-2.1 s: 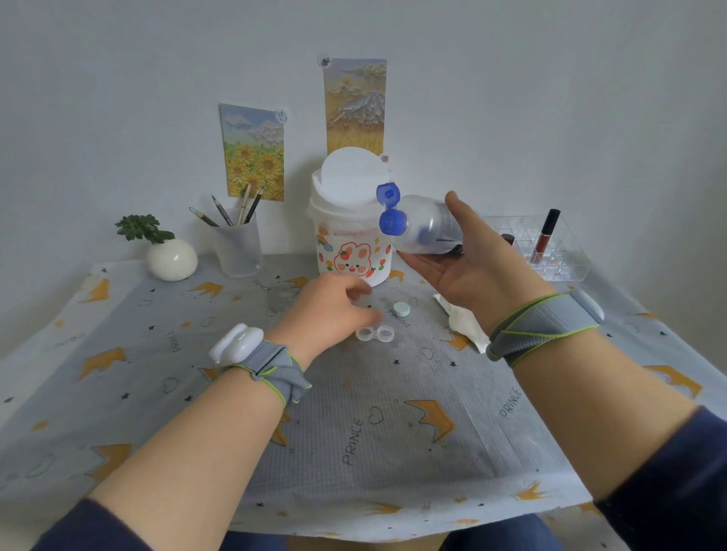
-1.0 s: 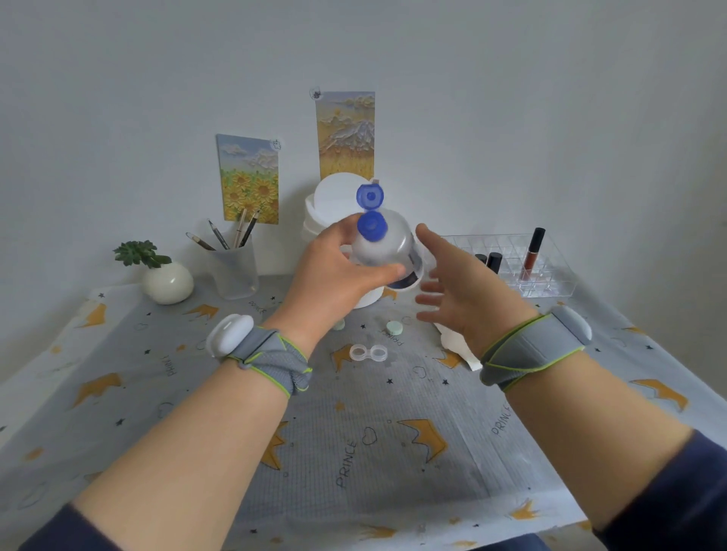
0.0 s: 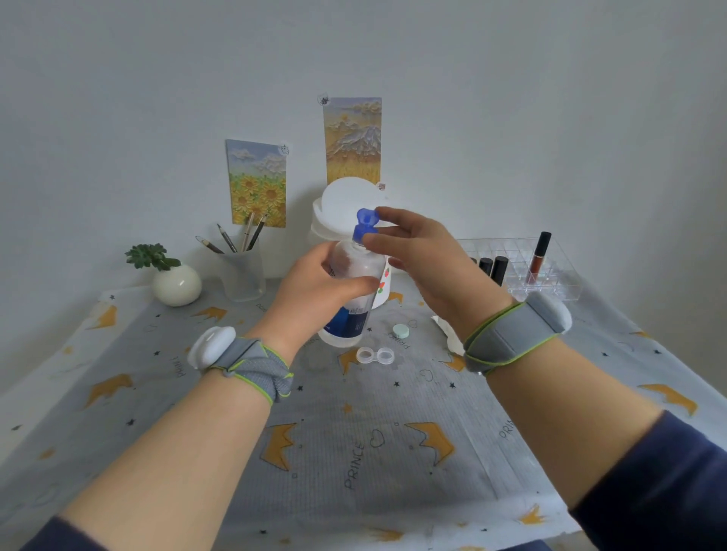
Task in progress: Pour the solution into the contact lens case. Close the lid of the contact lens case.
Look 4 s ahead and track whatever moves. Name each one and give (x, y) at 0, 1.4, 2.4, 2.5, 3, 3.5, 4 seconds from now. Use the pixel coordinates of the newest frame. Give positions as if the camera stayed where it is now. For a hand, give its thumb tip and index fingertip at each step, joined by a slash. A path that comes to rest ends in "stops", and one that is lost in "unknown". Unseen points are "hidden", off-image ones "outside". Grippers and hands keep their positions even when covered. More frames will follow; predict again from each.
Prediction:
clear solution bottle with blue cap: (353, 284) (318, 302) (319, 299) (311, 297) (270, 283) stops
left hand: (377, 281)/(364, 250) (336, 299)/(327, 271) (335, 299)/(324, 270) (330, 296)/(318, 269) (289, 275)/(267, 256) (293, 282)/(264, 254) (349, 318)/(348, 308)
right hand: (366, 238)/(374, 211) (315, 250)/(315, 243) (360, 270)/(321, 232) (366, 276)/(336, 231) (387, 286)/(366, 256) (398, 288)/(377, 275) (400, 311)/(391, 301)

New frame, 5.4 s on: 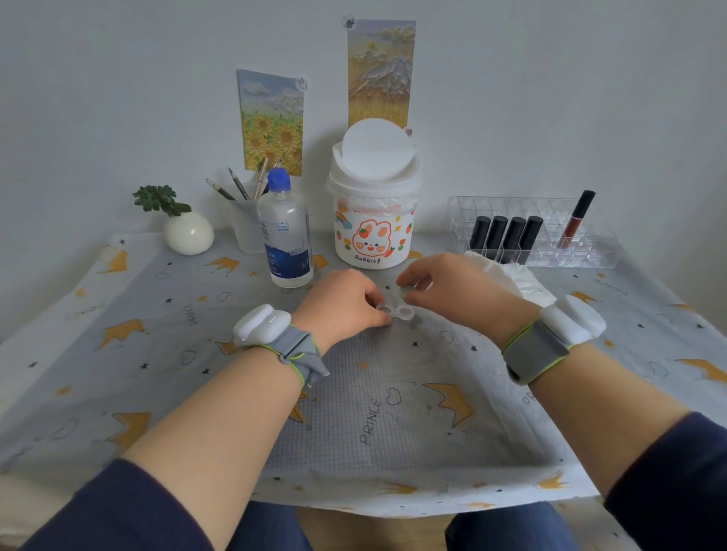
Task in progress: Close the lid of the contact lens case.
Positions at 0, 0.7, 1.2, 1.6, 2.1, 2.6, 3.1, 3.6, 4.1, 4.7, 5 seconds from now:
pale green lens case cap: (406, 292) (402, 305) stops
left hand: (393, 313)/(387, 302) (394, 313)/(386, 302) (394, 313)/(386, 301) (394, 312)/(385, 300) (394, 313)/(386, 300) (394, 314)/(386, 300) (394, 313)/(386, 301) (394, 313)/(385, 299) (394, 314)/(385, 300) (368, 279)/(359, 263) (372, 281)/(360, 286)
right hand: (408, 291)/(398, 282) (405, 310)/(394, 297) (402, 311)/(393, 299) (409, 314)/(395, 301) (404, 313)/(397, 301) (401, 320)/(393, 295) (398, 313)/(407, 301) (406, 314)/(397, 300) (403, 311)/(400, 298) stops

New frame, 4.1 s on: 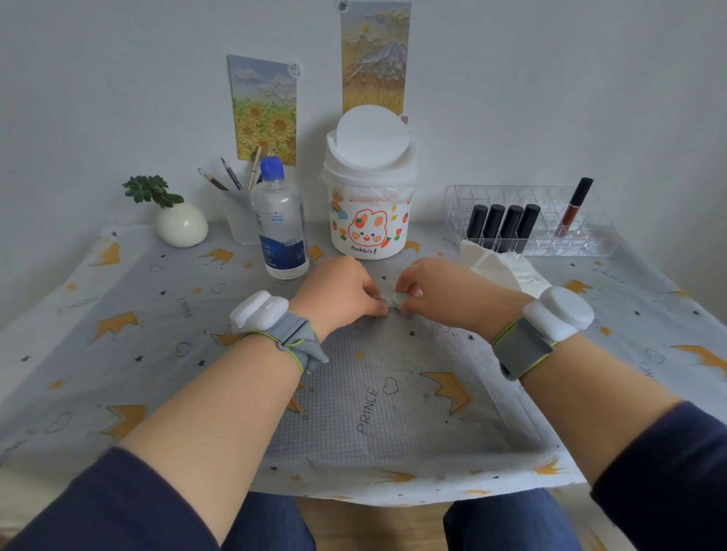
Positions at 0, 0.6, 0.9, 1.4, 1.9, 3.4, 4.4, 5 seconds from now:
pale green lens case cap: hidden (359, 271) (362, 270) (381, 280) (383, 293) stops
left hand: (391, 304)/(381, 290) (365, 270)/(355, 253) (369, 272)/(357, 276) (387, 276)/(379, 269) (392, 295)/(384, 281) (386, 305)/(384, 282) stops

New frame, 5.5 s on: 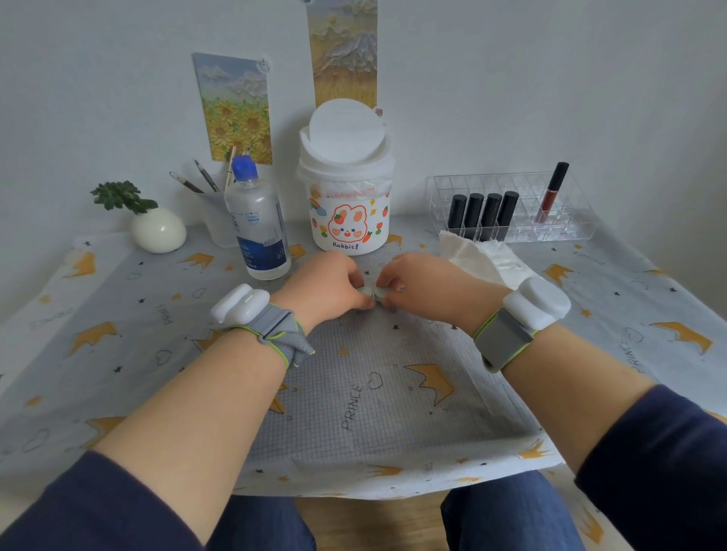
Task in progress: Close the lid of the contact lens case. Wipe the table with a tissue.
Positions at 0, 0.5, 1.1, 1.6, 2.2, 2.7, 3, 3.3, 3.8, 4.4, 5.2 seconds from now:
white contact lens case: (374, 294) (372, 295) (372, 296) (371, 297) (371, 296) (366, 279) (359, 265) (357, 264) (359, 273) stops
pale green lens case cap: (381, 292) (379, 294) (380, 294) (379, 295) (379, 295) (375, 278) (367, 263) (365, 262) (364, 269) stops
pale green lens case cap: (366, 291) (365, 292) (364, 292) (363, 294) (364, 293) (359, 277) (352, 266) (351, 265) (357, 267) hidden hidden
crumpled white tissue: (478, 255) (478, 255) (478, 255) (478, 255) (478, 255) (478, 255) (478, 255) (478, 255) (478, 255) (464, 269) (422, 261)
left hand: (377, 300)/(362, 284) (374, 302)/(366, 282) (375, 298)/(367, 280) (374, 301)/(367, 285) (376, 304)/(366, 278) (363, 282)/(358, 269) (354, 267)/(351, 261) (353, 267)/(351, 260) (355, 259)/(353, 254) (390, 256)/(378, 276) (395, 256)/(402, 253)
right hand: (382, 292)/(376, 280) (382, 293)/(372, 281) (380, 292)/(374, 287) (385, 296)/(383, 296) (382, 294)/(372, 279) (383, 278)/(376, 268) (378, 268)/(370, 258) (378, 265)/(369, 255) (383, 261)/(374, 235) (459, 257)/(462, 246) (419, 243)/(415, 242)

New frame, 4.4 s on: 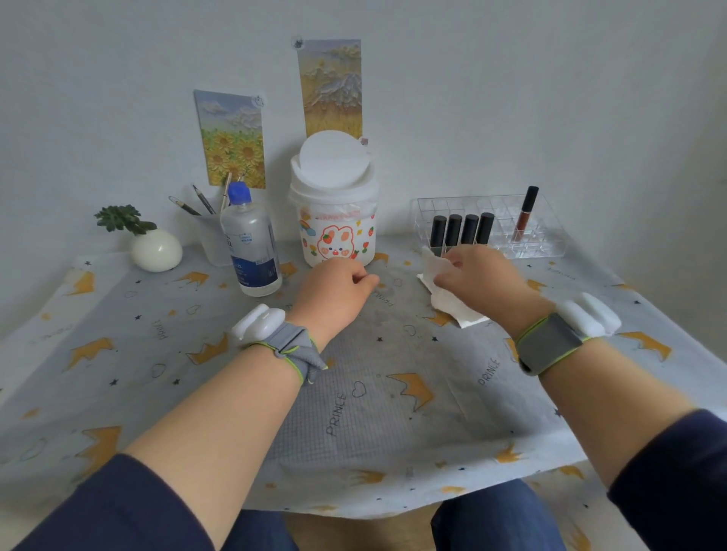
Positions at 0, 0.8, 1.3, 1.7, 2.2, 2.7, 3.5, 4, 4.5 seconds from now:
crumpled white tissue: (443, 284) (403, 277) (373, 247) (378, 264) (366, 263) (366, 281) (360, 314) (330, 316) (341, 300)
left hand: (374, 273)/(363, 291) (378, 272)/(384, 269) (341, 250)/(346, 253) (345, 255)/(348, 258) (330, 260)/(334, 227) (352, 271)/(345, 246) (337, 299)/(343, 291) (289, 301)/(312, 300) (297, 291)/(316, 275)
right hand: (438, 273)/(442, 263) (400, 261)/(397, 259) (389, 258)/(390, 261) (411, 245)/(407, 250) (402, 247)/(416, 215) (396, 268)/(390, 258) (386, 296)/(377, 298) (349, 299)/(329, 295) (371, 278)/(355, 263)

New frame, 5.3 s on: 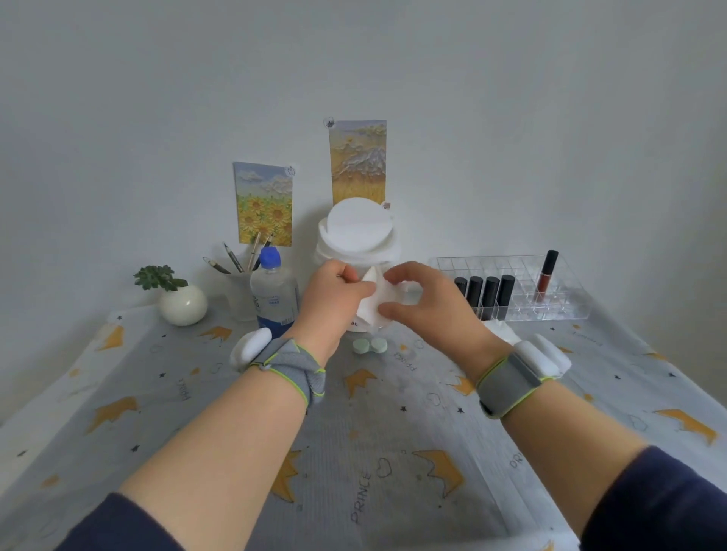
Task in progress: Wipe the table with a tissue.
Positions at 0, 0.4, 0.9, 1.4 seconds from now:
crumpled white tissue: (376, 299) (374, 250) (358, 240) hidden
left hand: (372, 286)/(356, 281) (344, 259)/(351, 251) (337, 261)/(346, 243) (338, 260)/(345, 244)
right hand: (384, 303)/(383, 278) (406, 243)/(394, 238) (379, 233)/(362, 233) (373, 234)/(371, 255)

